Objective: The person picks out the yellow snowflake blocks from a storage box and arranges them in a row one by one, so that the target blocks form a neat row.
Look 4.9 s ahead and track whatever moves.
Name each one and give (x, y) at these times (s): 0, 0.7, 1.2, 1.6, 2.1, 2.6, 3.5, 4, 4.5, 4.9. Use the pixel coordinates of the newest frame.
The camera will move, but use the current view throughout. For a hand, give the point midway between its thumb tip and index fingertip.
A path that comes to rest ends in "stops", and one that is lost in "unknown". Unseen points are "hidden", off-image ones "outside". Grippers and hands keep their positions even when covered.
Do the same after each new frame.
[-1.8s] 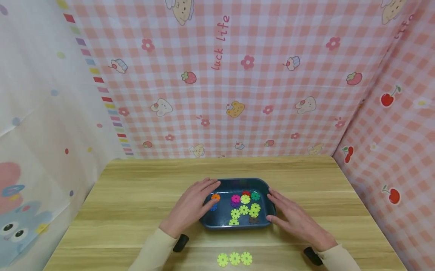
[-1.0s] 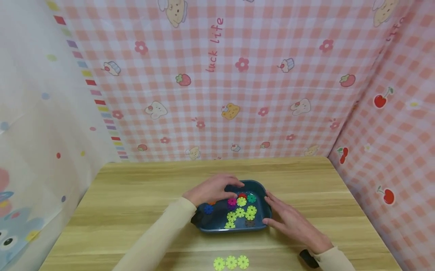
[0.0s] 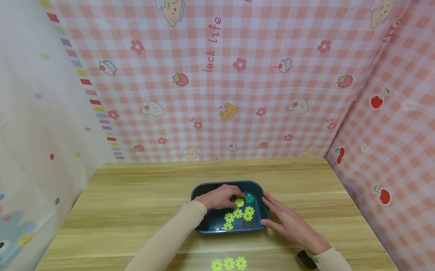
yellow snowflake block: (239, 202) (238, 204) (237, 206) (237, 203) (237, 198) (231, 200) (222, 208) (219, 217) (218, 227) (215, 236)
left hand: (240, 200) (240, 201) (237, 204) (238, 202) (236, 196) (232, 200) (223, 207) (219, 215) (219, 225) (217, 233)

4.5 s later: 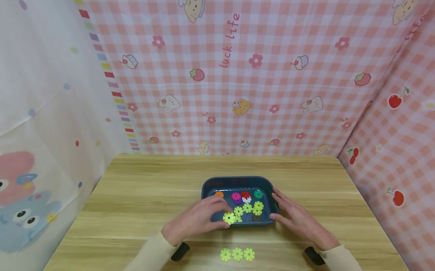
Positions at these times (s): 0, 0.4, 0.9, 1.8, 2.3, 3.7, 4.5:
yellow snowflake block: (229, 218) (227, 226) (223, 233) (216, 247) (213, 250) stops
left hand: (230, 216) (228, 224) (223, 229) (218, 243) (215, 245) (214, 248) (219, 242)

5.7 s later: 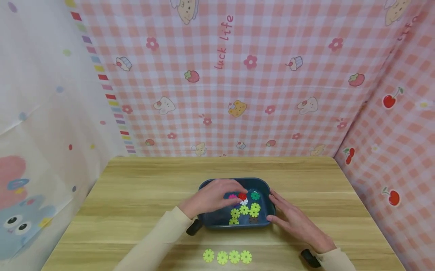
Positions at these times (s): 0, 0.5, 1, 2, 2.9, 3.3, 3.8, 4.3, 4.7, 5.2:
yellow snowflake block: (256, 208) (256, 208) (256, 208) (256, 208) (256, 206) (253, 200) (249, 199) (243, 201) (239, 204) (236, 211)
left hand: (242, 195) (249, 195) (253, 200) (256, 204) (256, 204) (254, 199) (249, 198) (244, 201) (240, 203) (236, 209)

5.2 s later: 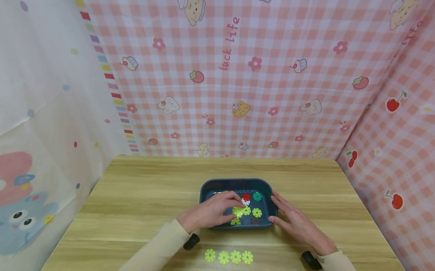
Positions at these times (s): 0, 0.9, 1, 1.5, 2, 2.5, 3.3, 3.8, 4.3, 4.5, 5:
yellow snowflake block: (238, 211) (216, 224) (214, 226) (204, 235) (199, 242) (197, 249) stops
left hand: (239, 210) (220, 222) (217, 224) (207, 231) (202, 238) (202, 245) (202, 248) (201, 248) (201, 248) (203, 247) (210, 217)

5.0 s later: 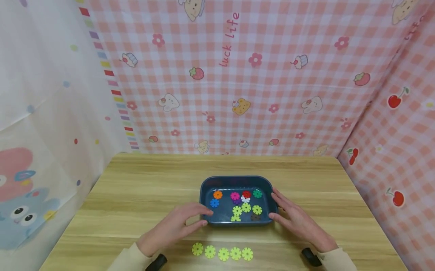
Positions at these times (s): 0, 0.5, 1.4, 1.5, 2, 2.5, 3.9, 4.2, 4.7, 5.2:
yellow snowflake block: (246, 207) (246, 207) (246, 207) (246, 207) (246, 207) (246, 207) (234, 209) (235, 212) (235, 209) (240, 203)
yellow snowflake block: (237, 211) (237, 211) (237, 211) (237, 211) (237, 211) (237, 211) (225, 213) stops
left hand: (210, 215) (229, 201) (227, 198) (223, 196) (209, 193) (206, 198) stops
right hand: (267, 200) (267, 200) (267, 200) (266, 200) (247, 200) (241, 203) (231, 207) (231, 208) (232, 207) (237, 202)

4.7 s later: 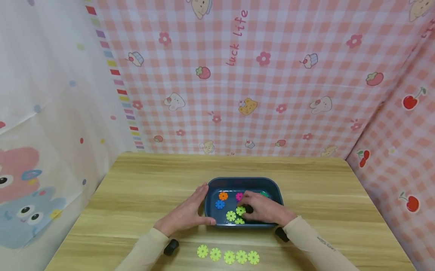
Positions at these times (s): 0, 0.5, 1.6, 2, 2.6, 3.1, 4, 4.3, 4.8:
yellow snowflake block: (241, 211) (246, 205) (261, 232) (263, 243) (267, 251) (265, 255) stops
right hand: (237, 209) (243, 204) (257, 228) (258, 240) (261, 248) (259, 252) (260, 253) (260, 252) (257, 244)

